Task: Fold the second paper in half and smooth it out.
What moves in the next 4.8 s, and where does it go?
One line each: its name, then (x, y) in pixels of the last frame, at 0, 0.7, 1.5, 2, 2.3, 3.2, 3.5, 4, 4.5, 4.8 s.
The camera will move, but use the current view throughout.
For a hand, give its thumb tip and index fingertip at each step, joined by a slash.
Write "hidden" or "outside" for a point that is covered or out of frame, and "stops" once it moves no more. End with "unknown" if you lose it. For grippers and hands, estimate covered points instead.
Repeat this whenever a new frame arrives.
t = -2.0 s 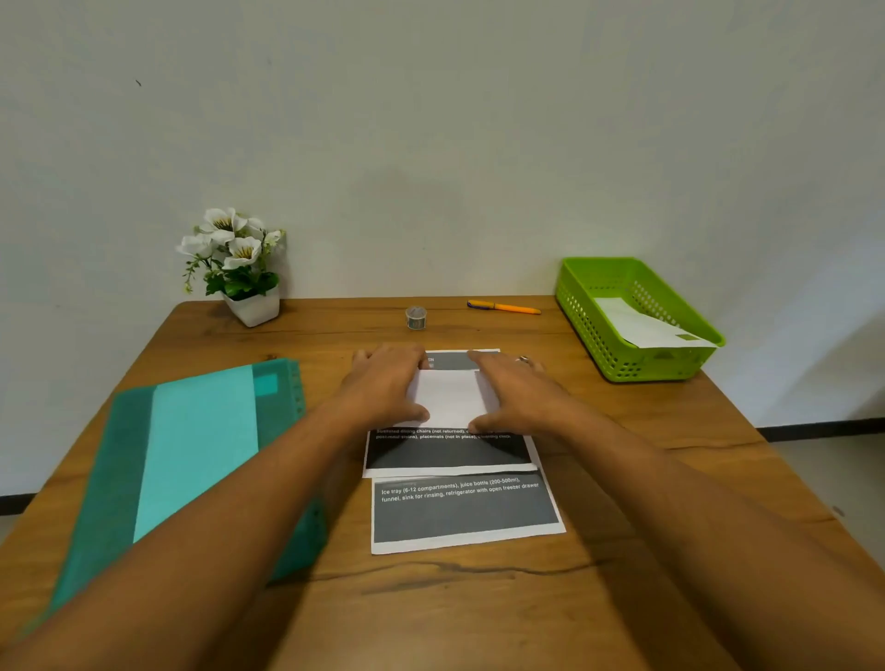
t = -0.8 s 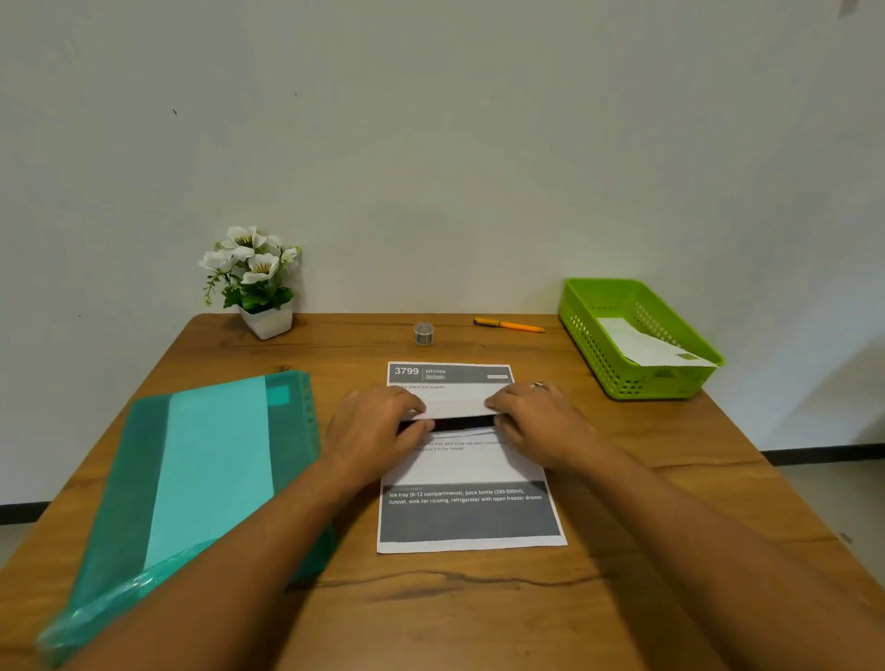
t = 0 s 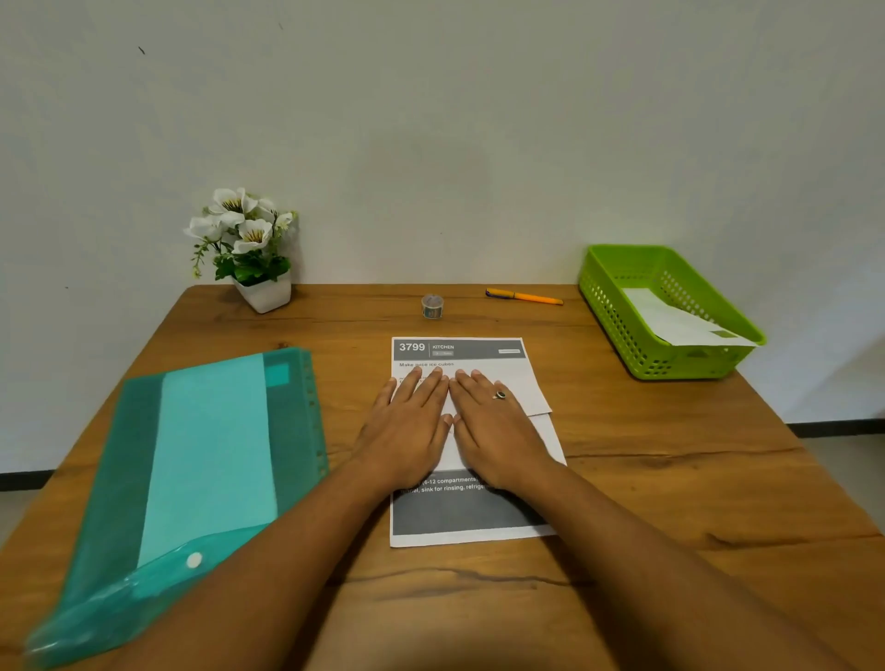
folded white paper: (473, 392) (476, 391) (492, 393) (459, 399) (459, 397) (467, 397) (460, 382) (459, 346) (433, 317) (405, 296)
left hand: (449, 410)/(445, 370) (448, 410)/(435, 367) (485, 409)/(469, 368) (437, 413)/(413, 367) (433, 414)/(410, 369) (433, 404)/(419, 372) (424, 355)/(425, 344) (440, 258)/(447, 259) (411, 205)/(416, 214) (362, 184)/(371, 192)
right hand: (455, 410)/(452, 372) (459, 412)/(461, 373) (515, 401)/(520, 364) (481, 403)/(493, 364) (462, 409)/(461, 372) (506, 405)/(513, 368) (492, 366)/(505, 336) (452, 270)/(447, 276) (471, 298)/(466, 306) (504, 326)/(499, 335)

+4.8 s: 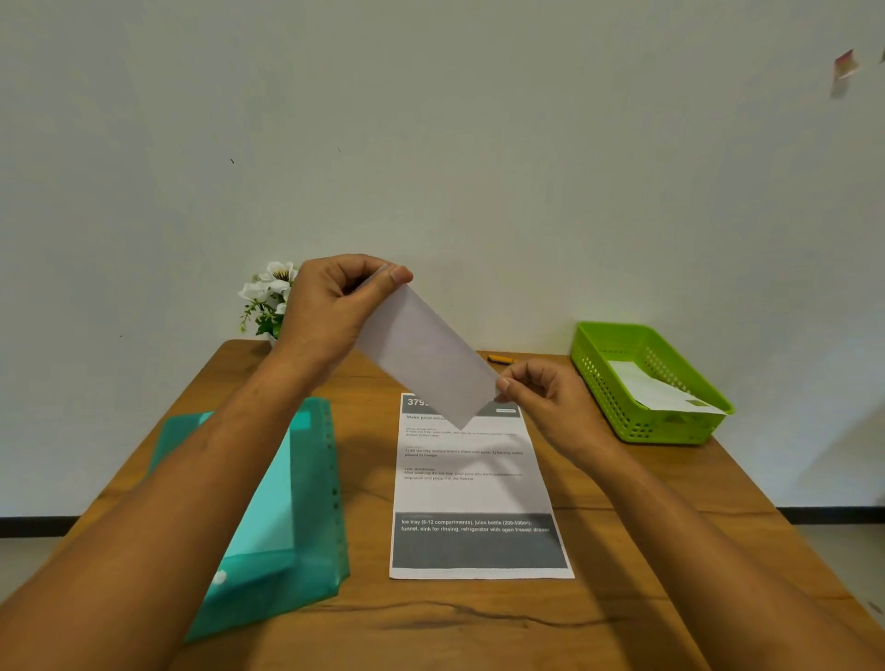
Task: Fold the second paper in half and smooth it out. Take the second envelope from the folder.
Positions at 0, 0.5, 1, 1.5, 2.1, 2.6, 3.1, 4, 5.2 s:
folded white paper: (425, 351) (461, 365) (478, 353) (463, 376) (449, 376) (487, 454) (487, 456) (501, 447) (501, 447)
teal plastic folder: (242, 508) (242, 508) (242, 508) (242, 508) (242, 508) (242, 508) (242, 508) (242, 508) (219, 524)
left hand: (402, 268)/(407, 273) (471, 325)/(466, 297) (446, 326)/(437, 318) (447, 295)/(450, 299) (397, 317)/(399, 320) (450, 458)/(452, 430) (448, 464)/(441, 428) (350, 458)/(342, 426) (213, 565)/(233, 536)
right hand: (502, 381)/(498, 389) (504, 299)/(497, 302) (502, 309)/(495, 316) (465, 321)/(458, 330) (535, 373)/(530, 378) (544, 422)/(541, 414) (459, 465)/(459, 433) (407, 453)/(406, 431) (247, 571)/(239, 539)

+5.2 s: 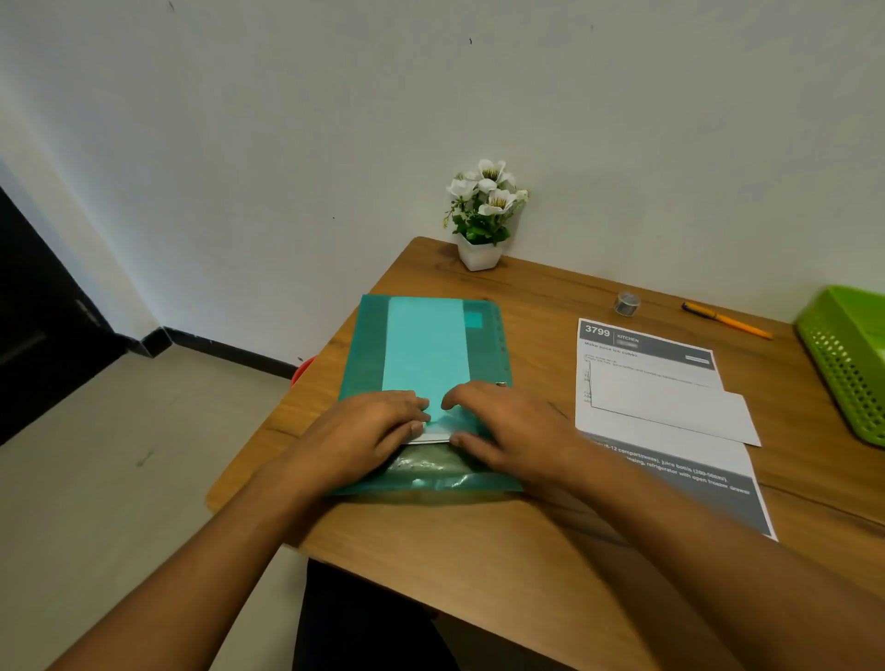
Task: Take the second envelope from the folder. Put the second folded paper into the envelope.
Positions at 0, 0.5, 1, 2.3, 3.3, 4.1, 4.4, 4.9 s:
folded white paper: (672, 404) (672, 404) (672, 404) (672, 404) (672, 404) (659, 405) (656, 411) (678, 450)
white envelope: hidden (427, 362) (450, 381) (597, 258) (622, 351) (602, 348) (599, 344) (595, 345)
left hand: (422, 421)/(433, 404) (428, 430)/(431, 395) (425, 438)/(431, 390) (521, 294)/(529, 244) (660, 440)/(667, 377) (635, 411)/(628, 412) (631, 406)/(626, 409) (629, 408)/(622, 410)
right hand: (451, 435)/(444, 407) (452, 419)/(445, 410) (468, 416)/(479, 419) (664, 219)/(657, 207) (685, 389)/(684, 392) (677, 424)/(679, 367) (677, 432)/(682, 373) (734, 454)/(761, 442)

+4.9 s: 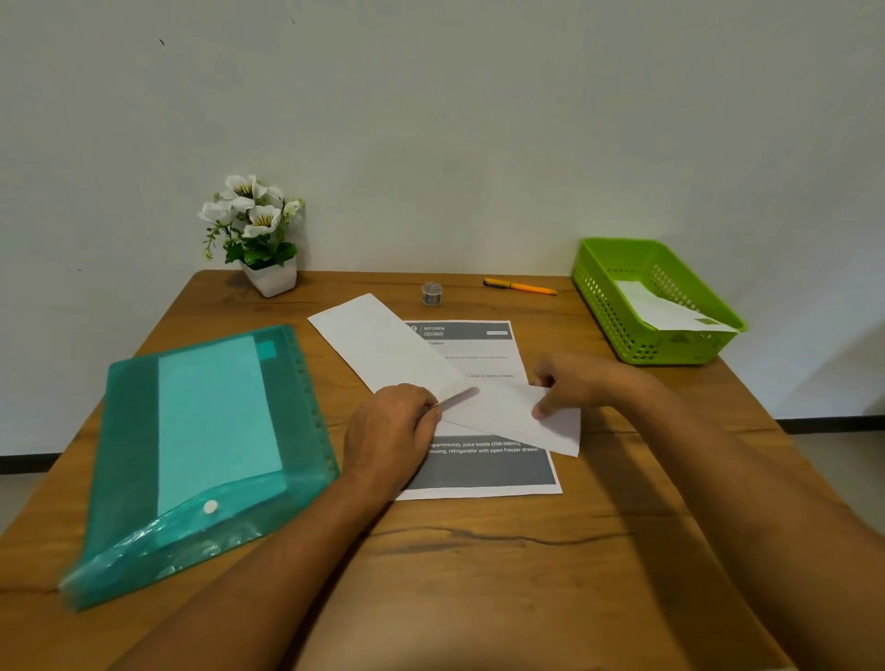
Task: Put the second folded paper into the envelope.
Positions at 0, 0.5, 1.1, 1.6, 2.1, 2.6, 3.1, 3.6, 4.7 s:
folded white paper: (509, 415) (517, 423) (542, 388) (532, 379) (500, 402) (474, 391) (467, 401) (460, 393) hidden
white envelope: (390, 350) (391, 348) (389, 345) (384, 335) (392, 334) (413, 343) (409, 341) (416, 343) (444, 315)
left hand: (434, 403)/(432, 405) (428, 393)/(429, 393) (421, 390)/(432, 379) (432, 370)/(434, 343) (439, 370)/(441, 344) (444, 388)/(455, 355) (439, 378)/(439, 372) (442, 377)/(445, 372) (475, 346)/(472, 334)
right hand: (533, 412)/(548, 396) (516, 413)/(531, 403) (548, 386)/(561, 383) (545, 373)/(536, 340) (509, 399)/(502, 369) (477, 391)/(484, 374) (493, 429)/(495, 402) (471, 405)/(482, 376) (481, 335)/(468, 313)

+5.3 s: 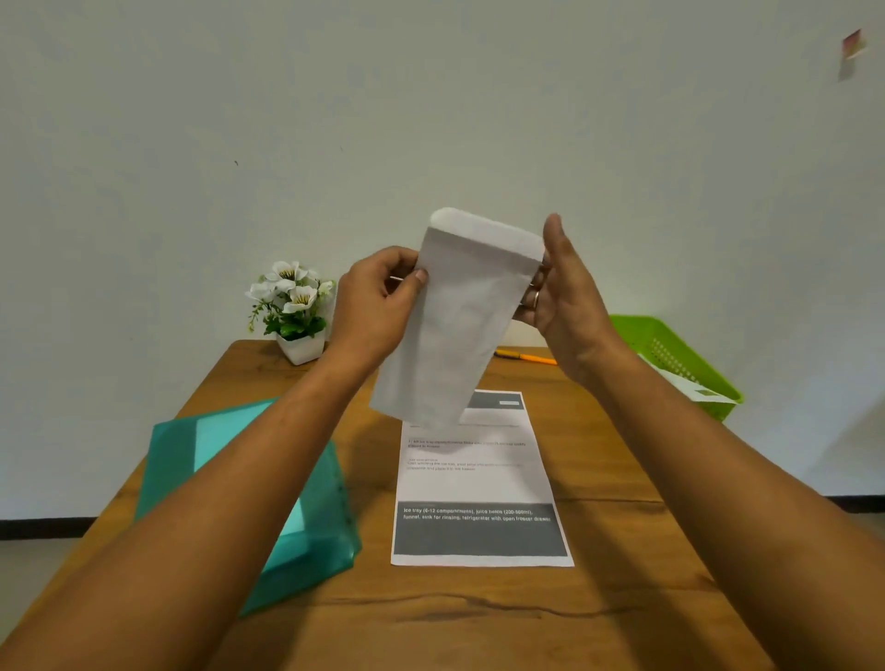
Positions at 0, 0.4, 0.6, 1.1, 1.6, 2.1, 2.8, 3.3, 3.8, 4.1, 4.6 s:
white envelope: (456, 318) (465, 318) (467, 363) (464, 373) (472, 378) (524, 430) (526, 476) (527, 480) (529, 490) (528, 482) (528, 490)
left hand: (419, 269)/(428, 267) (431, 270)/(424, 243) (440, 309)/(419, 260) (462, 295)/(466, 292) (437, 283)/(437, 281) (434, 412)/(432, 418) (436, 485)/(437, 476) (423, 499)/(421, 506) (428, 508)/(427, 507) stops
right hand: (536, 219)/(497, 251) (501, 286)/(503, 262) (496, 319)/(513, 279) (472, 295)/(471, 295) (513, 277)/(510, 270) (505, 385)/(502, 378) (458, 446)/(447, 434) (444, 456)/(434, 444) (441, 491)/(425, 481) (437, 458)/(426, 451) (435, 496)/(418, 490)

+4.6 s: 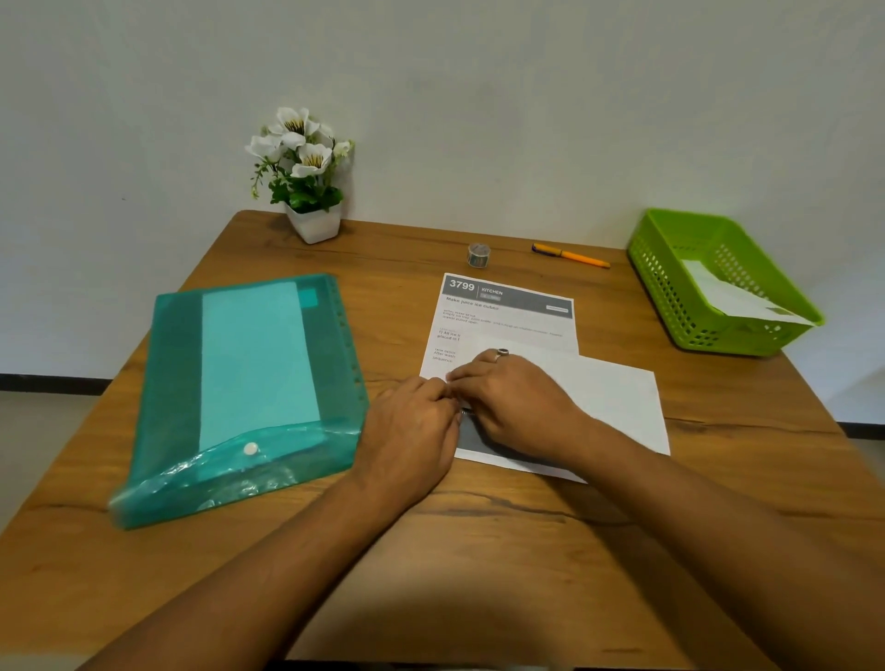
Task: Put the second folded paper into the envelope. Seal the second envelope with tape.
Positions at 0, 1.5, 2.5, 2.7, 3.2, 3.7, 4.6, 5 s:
white envelope: (566, 401) (569, 396) (514, 367) (516, 369) (509, 373) stops
small roll of clear tape: (477, 255) (477, 255) (477, 255) (477, 255) (480, 254) (476, 265) (483, 329) (484, 327)
printed sheet with gray bands: (506, 369) (506, 369) (470, 369) stops
left hand: (456, 409)/(453, 409) (457, 416)/(453, 412) (466, 378)/(462, 337) (467, 365)/(471, 337) (467, 254)/(477, 242) (470, 263)/(471, 264) (484, 333)/(473, 331) (478, 332)/(474, 327)
right hand: (462, 398)/(444, 390) (467, 355)/(465, 348) (567, 364)/(586, 328) (571, 364)/(589, 326) (576, 359)/(589, 324) (572, 362)/(588, 327) (502, 324)/(499, 320) (507, 316)/(501, 319)

